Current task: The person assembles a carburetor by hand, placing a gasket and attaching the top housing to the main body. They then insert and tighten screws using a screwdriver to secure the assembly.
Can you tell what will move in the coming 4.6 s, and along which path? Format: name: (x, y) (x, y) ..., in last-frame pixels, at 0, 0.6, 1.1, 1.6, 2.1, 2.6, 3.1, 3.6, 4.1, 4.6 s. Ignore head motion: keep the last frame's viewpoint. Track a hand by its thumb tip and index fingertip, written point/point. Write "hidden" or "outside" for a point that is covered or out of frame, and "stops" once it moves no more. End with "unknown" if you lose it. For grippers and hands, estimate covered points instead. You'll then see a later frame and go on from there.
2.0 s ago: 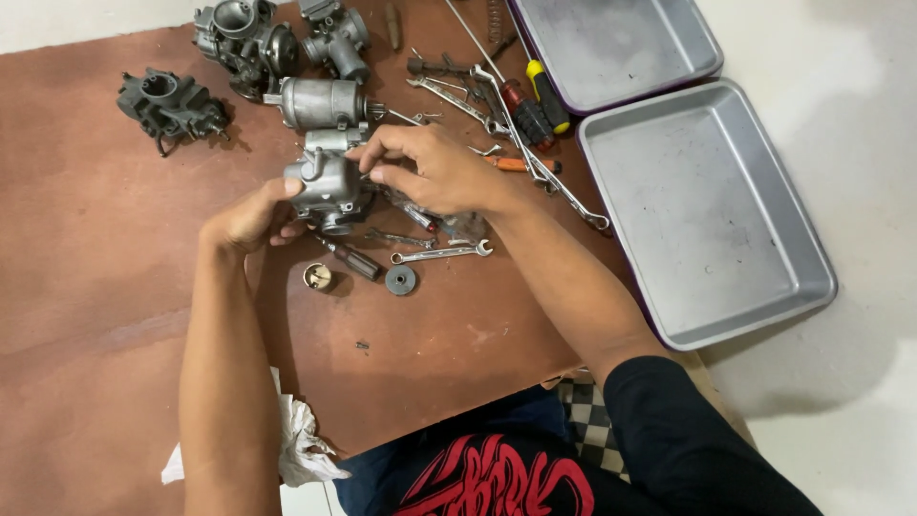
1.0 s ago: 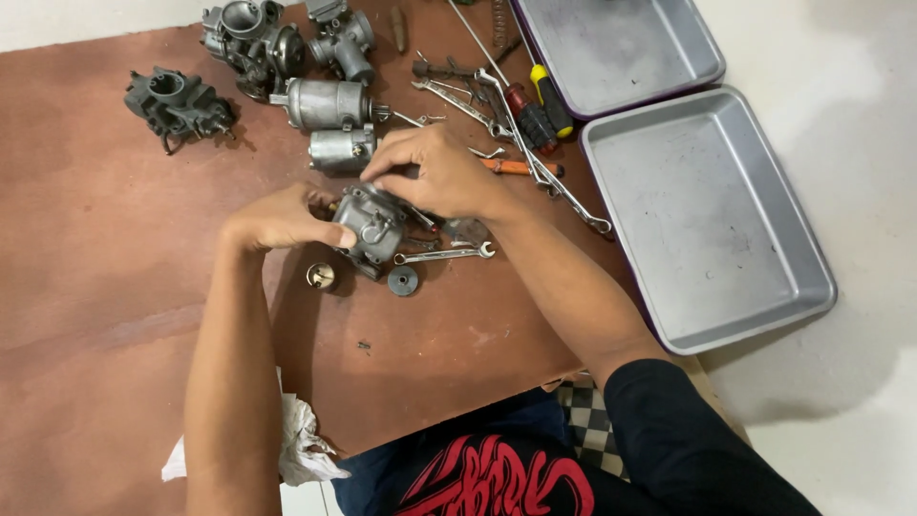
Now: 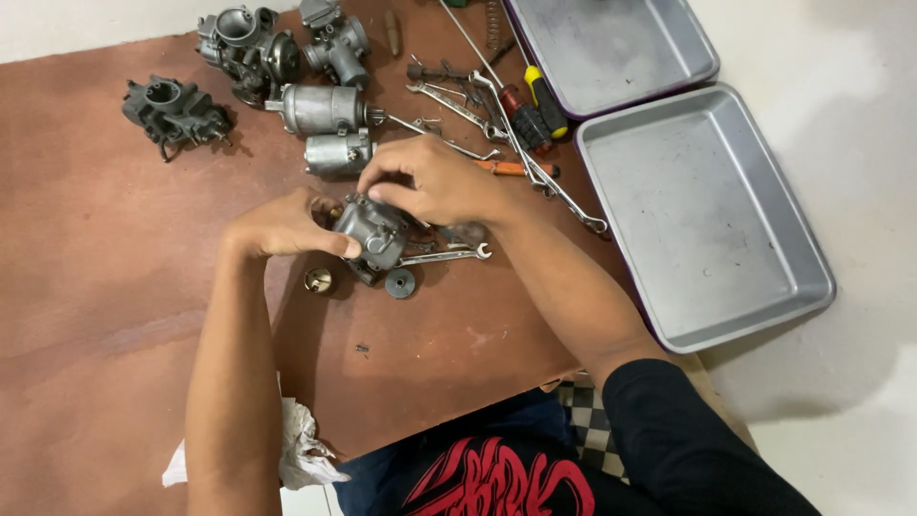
silver carburetor with float bowl: (371, 234) (369, 234) (365, 234) (360, 231) (356, 227) (358, 222) (358, 225) (358, 228) (362, 230) (361, 216)
small metal screw: (362, 196) (363, 188) (349, 174) (340, 158) (334, 155) (338, 171) (328, 180) (329, 182) (333, 180) (335, 158)
left hand: (354, 253)/(336, 244) (352, 257)/(334, 245) (341, 248)/(334, 240) (338, 249)/(328, 239) (334, 244)/(320, 235) (337, 241)/(324, 236) (336, 245)/(320, 237) (340, 241)/(329, 236) (342, 240)/(333, 236) (339, 206)/(338, 221)
right hand: (374, 192)/(365, 193) (374, 187)/(361, 184) (354, 173)/(343, 169) (345, 159)/(337, 153) (340, 156)/(333, 151) (347, 172)/(340, 171) (339, 179)/(335, 176) (345, 177)/(331, 183) (341, 181)/(335, 183) (344, 159)/(333, 160)

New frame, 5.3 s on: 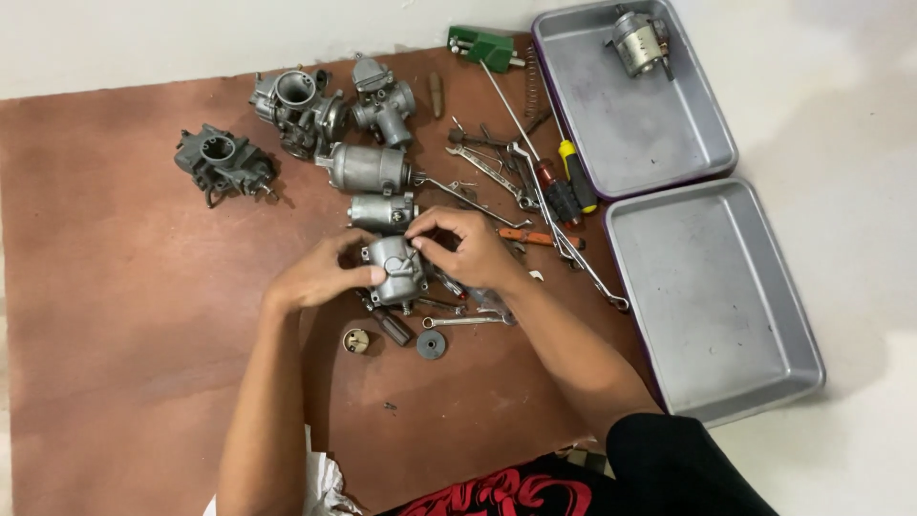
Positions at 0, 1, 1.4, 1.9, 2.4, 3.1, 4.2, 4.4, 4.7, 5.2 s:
small metal screw: (408, 239) (420, 255) (417, 258) stops
left hand: (385, 274)/(377, 247) (379, 315)/(401, 242) (374, 312)/(397, 243) (371, 315)/(396, 245) stops
right hand: (417, 243)/(409, 238) (430, 259)/(421, 246) (423, 263)/(417, 256) (423, 263)/(416, 257) (421, 267)/(423, 257) (424, 261)/(415, 246) (418, 264)/(412, 258) (420, 265)/(412, 257) (418, 265)/(416, 256) (417, 267)/(420, 257)

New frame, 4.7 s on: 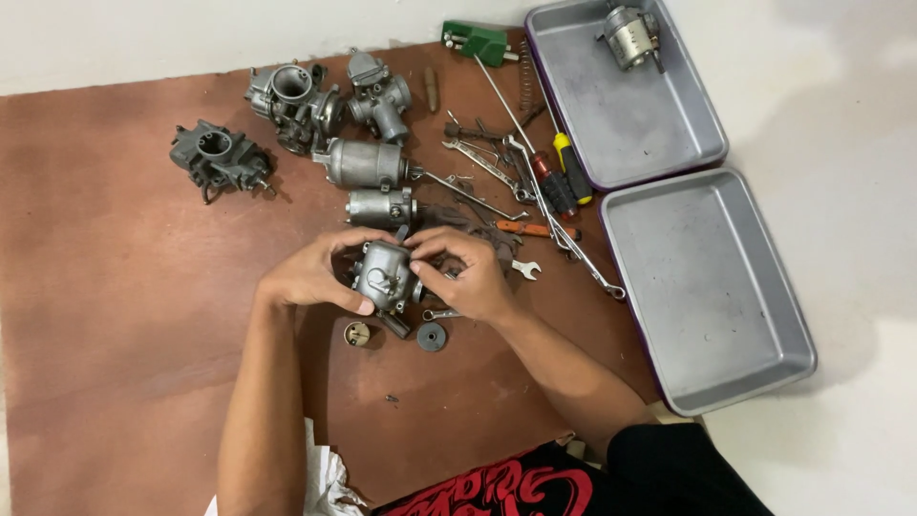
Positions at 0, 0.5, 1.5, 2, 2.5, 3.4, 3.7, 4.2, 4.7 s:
small metal screw: (391, 398) (391, 398) (391, 398) (391, 398) (391, 398) (391, 398) (397, 378) (409, 339) (445, 280)
right hand: (415, 262)/(413, 252) (413, 264)/(417, 253) (416, 261)/(409, 253) (421, 253)/(411, 247) (414, 259)/(411, 252) (417, 335)/(410, 337) (390, 406)/(397, 401) (418, 341)/(413, 338) (454, 282)/(450, 276)

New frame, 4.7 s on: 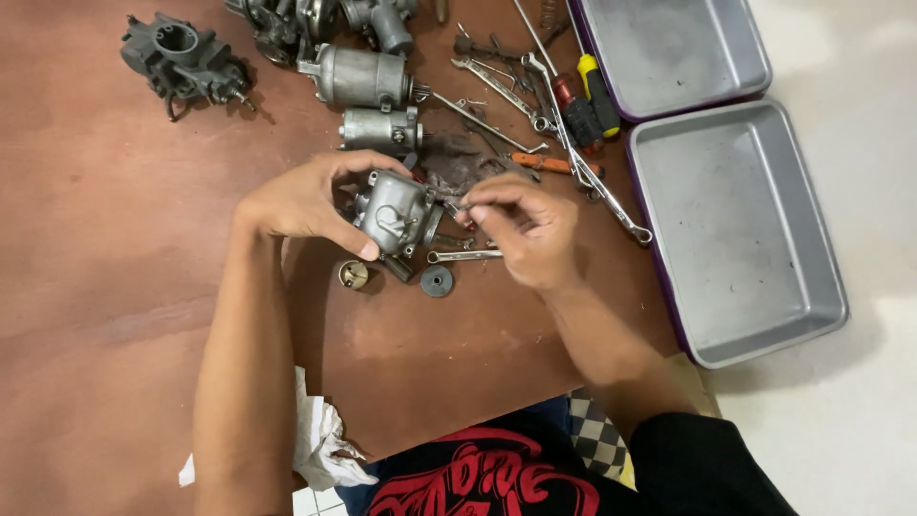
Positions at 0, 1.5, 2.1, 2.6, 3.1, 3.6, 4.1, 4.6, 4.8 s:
silver carburetor with float bowl: (397, 215) (420, 220) (428, 230) (427, 230) (428, 227) (421, 212) (417, 212) (407, 208) (402, 205)
small metal screw: (458, 208) (426, 192) (397, 199) (388, 207) (394, 203) (379, 195) hidden hidden hidden
left hand: (371, 258)/(405, 173) (389, 235)/(426, 159) (397, 248)/(417, 200) (396, 252)/(398, 222) (394, 252)/(414, 205) (386, 237)/(421, 162) (383, 241)/(419, 166) (374, 239)/(409, 165) (367, 230)/(401, 160)
right hand: (467, 212)/(465, 204) (445, 193)/(433, 199) (418, 187)/(411, 204) (401, 197)/(397, 210) (412, 163)/(392, 184) (521, 172)/(519, 168) (547, 130)/(542, 118) (591, 119)/(587, 108) (575, 120)/(565, 112)

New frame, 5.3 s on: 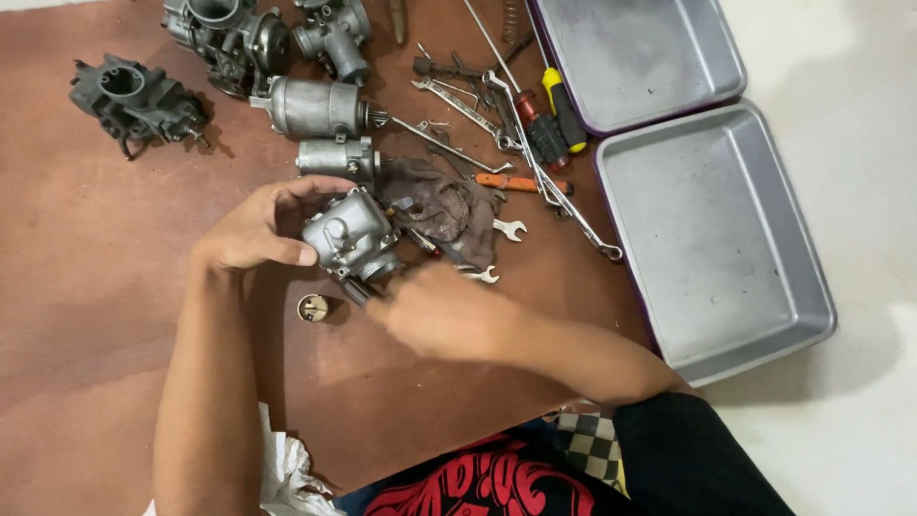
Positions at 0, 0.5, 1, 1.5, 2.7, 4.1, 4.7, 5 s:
silver carburetor with float bowl: (351, 235) (353, 240) (354, 240) (351, 242) (354, 276) (360, 277) (363, 269) (363, 268)
dark brown-handled screwdriver: (354, 291) (353, 296) (376, 312) (450, 305) (334, 220) (300, 252) hidden hidden
left hand: (313, 273)/(352, 191) (315, 276)/(351, 195) (315, 276)/(352, 197) (313, 279)/(351, 202) (318, 304)/(360, 218) (330, 299)/(351, 245) (329, 294)/(350, 240) (322, 296)/(352, 240)
right hand: (406, 320)/(389, 310) (376, 310)/(355, 306) (391, 339)/(371, 329) (468, 324)/(432, 306) (329, 237)/(322, 196) (285, 268)/(233, 243) (280, 275)/(243, 251) (282, 282)/(250, 260)

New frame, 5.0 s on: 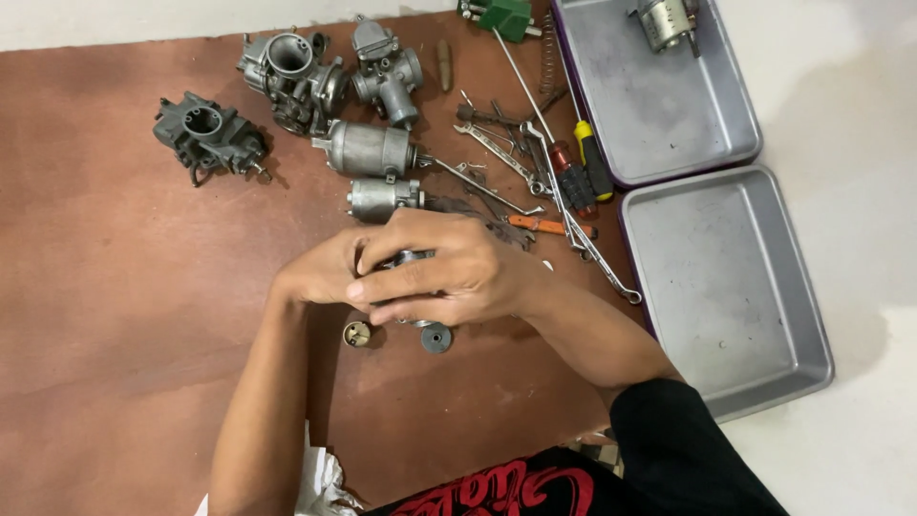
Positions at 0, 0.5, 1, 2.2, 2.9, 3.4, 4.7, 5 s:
silver carburetor with float bowl: (413, 290) (414, 285) (413, 286) (421, 289) (419, 297) (432, 279) (450, 270) (455, 264)
dark brown-handled screwdriver: hidden hidden hidden (414, 277) (434, 273) (458, 240) (461, 242) (461, 234)
left hand: (377, 314)/(403, 262) (383, 313)/(404, 264) (384, 312)/(403, 263) (384, 307)/(409, 247) (400, 309)/(424, 252) (405, 282)/(426, 249) (431, 279)/(449, 253) (435, 281)/(450, 252)
right hand: (378, 316)/(358, 299) (381, 305)/(358, 288) (377, 314)/(358, 294) (401, 287)/(369, 270) (411, 280)/(394, 255) (444, 255)/(433, 219) (457, 260)/(447, 240) (453, 266)/(442, 251)

